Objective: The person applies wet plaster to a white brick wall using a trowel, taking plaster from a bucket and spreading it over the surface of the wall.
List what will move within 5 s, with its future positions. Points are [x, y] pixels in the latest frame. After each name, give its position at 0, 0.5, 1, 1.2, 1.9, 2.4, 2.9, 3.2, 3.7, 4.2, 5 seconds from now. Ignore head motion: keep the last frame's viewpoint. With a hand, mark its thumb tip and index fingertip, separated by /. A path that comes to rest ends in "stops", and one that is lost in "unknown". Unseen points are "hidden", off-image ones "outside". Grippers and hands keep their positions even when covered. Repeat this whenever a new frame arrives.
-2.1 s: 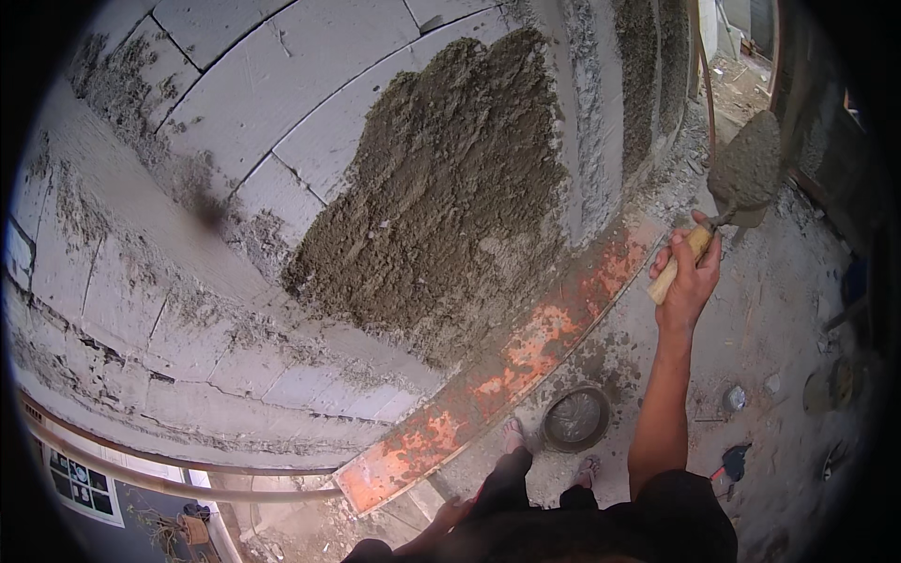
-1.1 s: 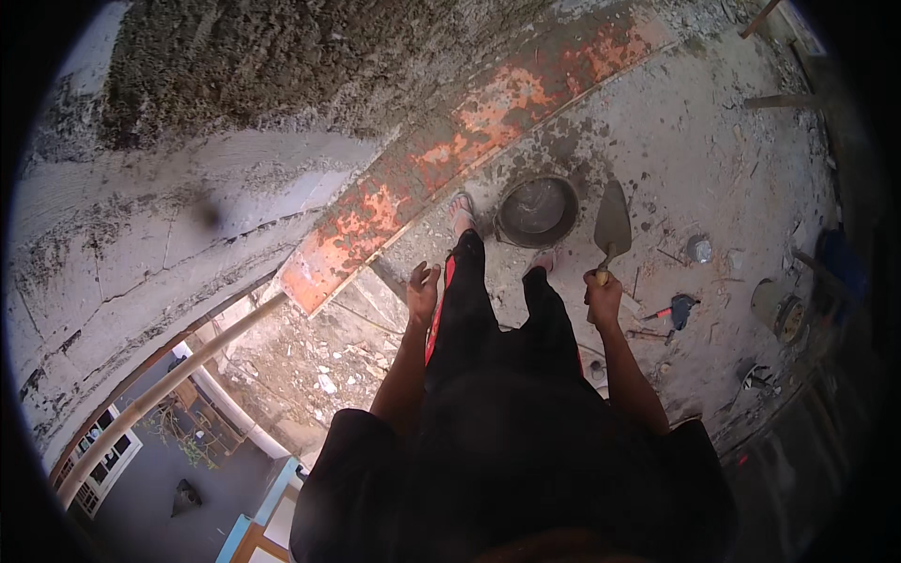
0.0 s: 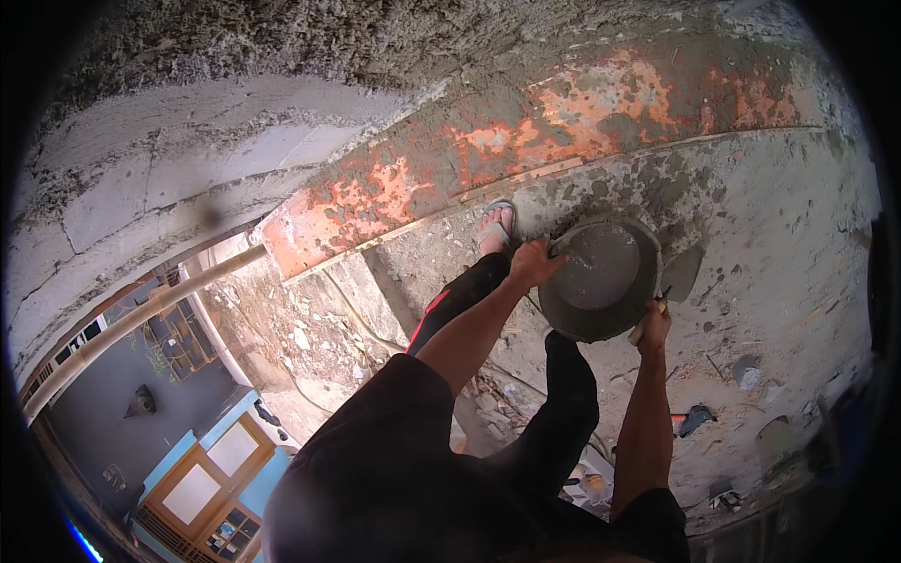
pointed trowel with wooden handle: [673, 287] [690, 380] [338, 380] [233, 325] [224, 294] [165, 359] [245, 402] [219, 412] hidden hidden [231, 414]
round plaster-coated bucket: [598, 276] [479, 437] [266, 424] [240, 410] [235, 392] [201, 422] [192, 426] [198, 396] [191, 380] [188, 378] [189, 403]
left hand: [567, 259]/[545, 243] [388, 442]/[386, 416] [188, 447]/[196, 434] [192, 445]/[198, 432] [202, 445]/[207, 438] [204, 427]/[209, 422] [184, 427]/[204, 420] [190, 400]/[211, 401] [174, 390]/[195, 389] [175, 388]/[195, 392] [182, 407]/[206, 408]
right hand: [650, 299]/[649, 292] [637, 423]/[642, 400] [347, 422]/[367, 370] [260, 376]/[281, 338] [247, 331]/[258, 315] [162, 386]/[150, 366] [256, 438]/[262, 420] [249, 453]/[253, 451] unknown

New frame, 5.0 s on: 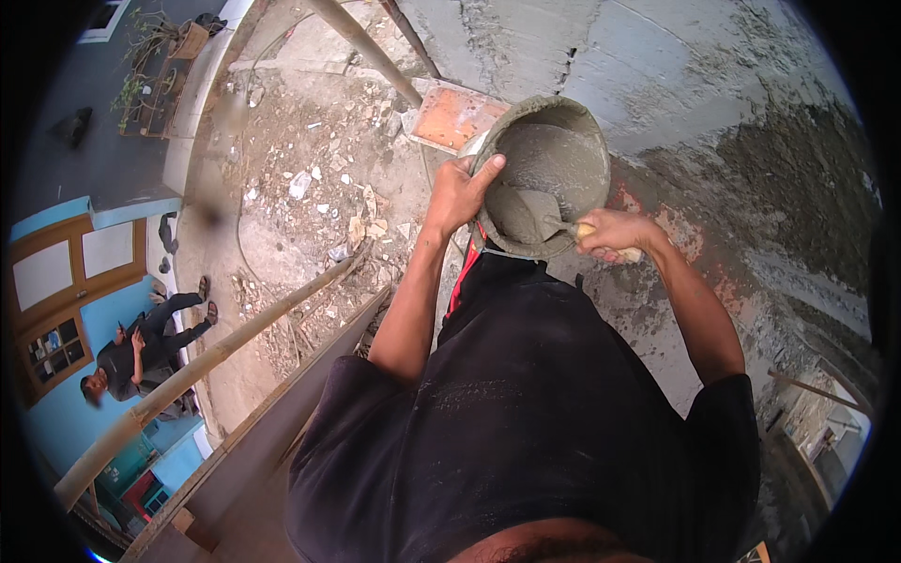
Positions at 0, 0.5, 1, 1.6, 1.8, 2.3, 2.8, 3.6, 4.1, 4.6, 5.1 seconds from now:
pointed trowel with wooden handle: [546, 221] [602, 186] [828, 441] [707, 160] [643, 205] [629, 179] [606, 153] [567, 164] [560, 229] [839, 306] hidden
round plaster-coated bucket: [541, 177] [519, 179] [512, 159] [526, 159] [542, 173] [534, 186] [530, 186] [536, 190] [537, 193] [529, 175] [535, 180]
left hand: [500, 161]/[486, 183] [478, 155]/[471, 144] [442, 141]/[443, 161] [465, 142]/[463, 157] [508, 150]/[493, 160] [505, 166]/[489, 181] [493, 170]/[485, 165] [502, 181]/[491, 194] [498, 179]/[485, 194] [467, 157]/[469, 157] [476, 154]/[472, 160]
right hand: [583, 251]/[588, 249] [615, 255]/[612, 250] [828, 395]/[831, 392] [678, 215]/[692, 206] [634, 263]/[639, 247] [640, 233]/[647, 206] [658, 203]/[656, 179] [611, 187]/[613, 182] [595, 264]/[599, 264] [784, 345]/[797, 314] [865, 241]/[865, 254]

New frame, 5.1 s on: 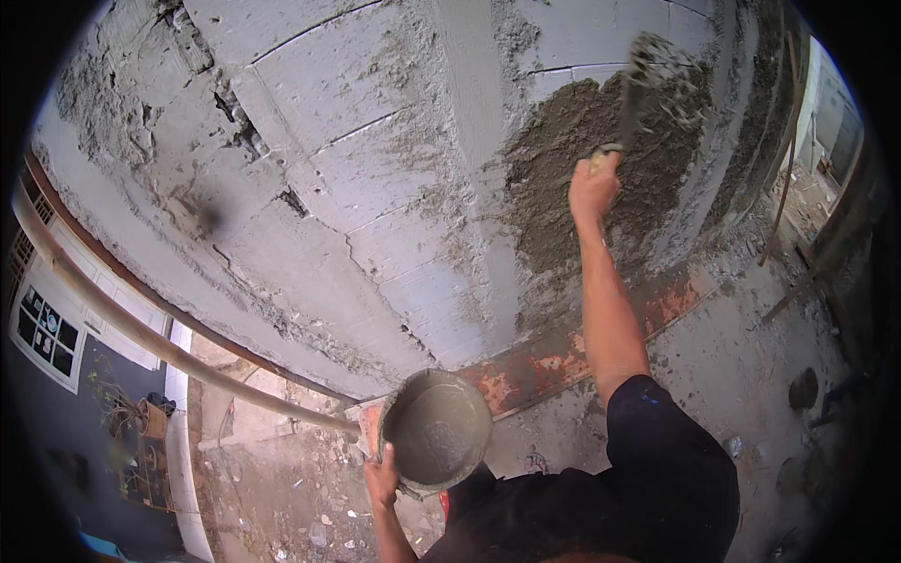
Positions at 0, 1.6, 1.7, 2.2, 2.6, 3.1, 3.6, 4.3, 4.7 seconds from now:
pointed trowel with wooden handle: [625, 124] [500, 335] [620, 237] [649, 105] [491, 280] [473, 209] [410, 294] [410, 408] [411, 411]
round plaster-coated bucket: [435, 429] [426, 430] [422, 430] [428, 433] [414, 444] [404, 454] [417, 441] [409, 457] [394, 439]
left hand: [387, 446]/[391, 451] [379, 449]/[387, 454] [372, 450]/[382, 464] [376, 454]/[383, 466] [369, 467]/[377, 489] [360, 482]/[373, 506] [385, 458]/[392, 467] [391, 459]/[392, 460] [383, 446]/[388, 450]
right hand: [587, 160]/[601, 158] [527, 394]/[520, 391] [605, 320]/[598, 305] [616, 153]/[629, 151] [468, 273]/[467, 283] [454, 194]/[450, 205] [430, 333]/[440, 334] [438, 402]/[429, 396] [427, 398]/[419, 395]

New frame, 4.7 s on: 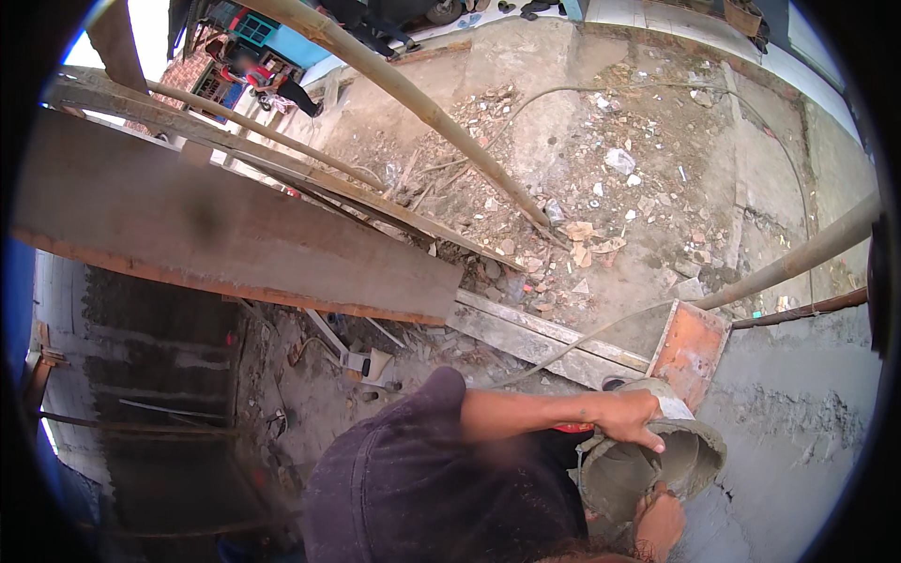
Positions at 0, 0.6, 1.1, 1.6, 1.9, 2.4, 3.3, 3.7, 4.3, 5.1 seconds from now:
pointed trowel with wooden handle: [662, 472] [655, 482] [635, 501] [575, 506] outside hidden [609, 495] [564, 498] hidden outside
round plaster-coated bucket: [650, 462] [649, 465] [614, 509] [612, 500] [624, 494] [633, 481] [602, 506] [603, 503] [629, 484] [628, 479]
left hand: [655, 450]/[653, 432] [656, 452]/[655, 432] [624, 502]/[620, 481] [625, 480]/[628, 463] [642, 465]/[645, 449] [655, 445]/[655, 438] [621, 486]/[621, 462] [616, 480]/[614, 459] [656, 450]/[652, 438] [653, 440]/[644, 416]
right hand: [650, 503]/[660, 496] [645, 517]/[653, 515] [605, 528]/[612, 528] [538, 531]/[541, 529] outside unknown

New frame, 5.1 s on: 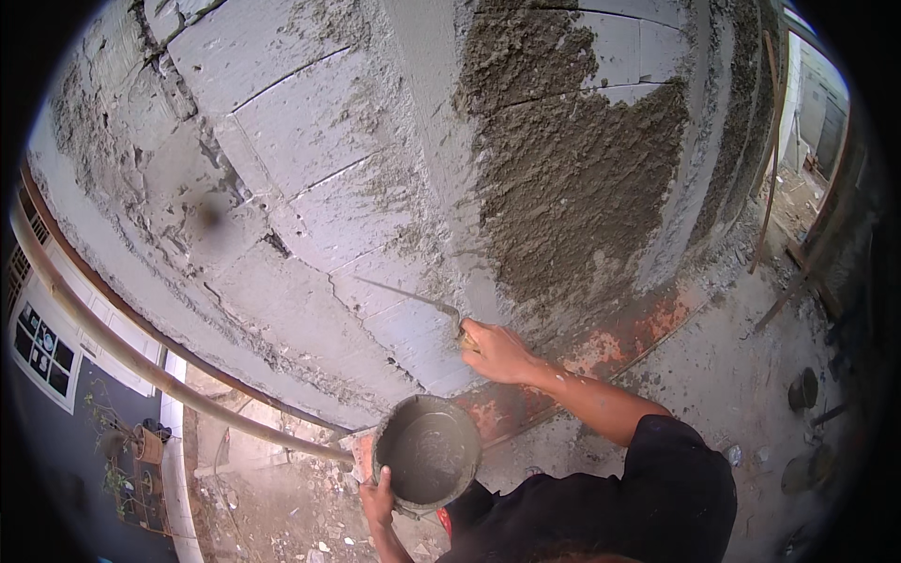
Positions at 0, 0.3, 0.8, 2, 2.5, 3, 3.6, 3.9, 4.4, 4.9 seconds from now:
pointed trowel with wooden handle: [431, 303] [447, 416] [463, 467] [506, 200] [459, 412] [460, 453] [568, 256] [788, 192] [541, 182] [451, 176]
left hand: [382, 470]/[381, 485] [399, 463]/[400, 465] [393, 466]/[401, 475] [375, 470]/[381, 488] [406, 459]/[406, 462] [395, 460]/[404, 470] [379, 454]/[381, 475] [382, 452]/[379, 470] [390, 450]/[393, 468] [387, 475]/[386, 479]
right hand: [467, 346]/[467, 326] [482, 427]/[481, 420] [507, 466]/[509, 464] [511, 252]/[519, 236] [491, 412]/[490, 403] [506, 445]/[511, 442] [589, 333]/[577, 322] [723, 159]/[734, 168] [504, 229]/[512, 227] [415, 162]/[411, 172]

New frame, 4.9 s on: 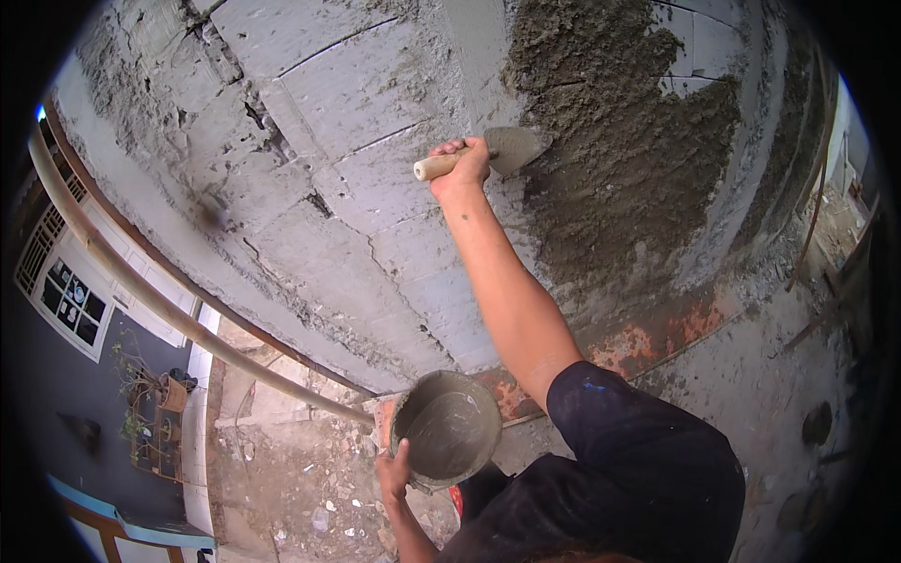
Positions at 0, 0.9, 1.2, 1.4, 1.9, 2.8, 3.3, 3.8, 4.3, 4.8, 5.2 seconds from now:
pointed trowel with wooden handle: [500, 152] [460, 392] [462, 389] [472, 431] [476, 444] [842, 217] [503, 324] [477, 442] [476, 420] [733, 182] [774, 103]
round plaster-coated bucket: [445, 428] [459, 419] [468, 423] [459, 425] [448, 425] [449, 417] [455, 414] [474, 419] [454, 415] [453, 411] [457, 419]
left hand: [404, 441]/[402, 445] [421, 433]/[418, 434] [435, 434]/[430, 440] [434, 433]/[433, 441] [413, 435]/[418, 448] [404, 425]/[401, 446] [411, 429]/[405, 450] [440, 430]/[436, 429] [416, 429]/[418, 437] [409, 419]/[405, 437] [416, 439]/[415, 439]
right hand: [465, 135]/[461, 145] [491, 408]/[492, 403] [490, 398]/[493, 396] [502, 427]/[502, 424] [516, 447]/[522, 443] [794, 163]/[797, 171] [538, 347]/[541, 334] [513, 449]/[517, 441] [518, 442]/[523, 439] [702, 236]/[698, 218] [731, 101]/[744, 110]

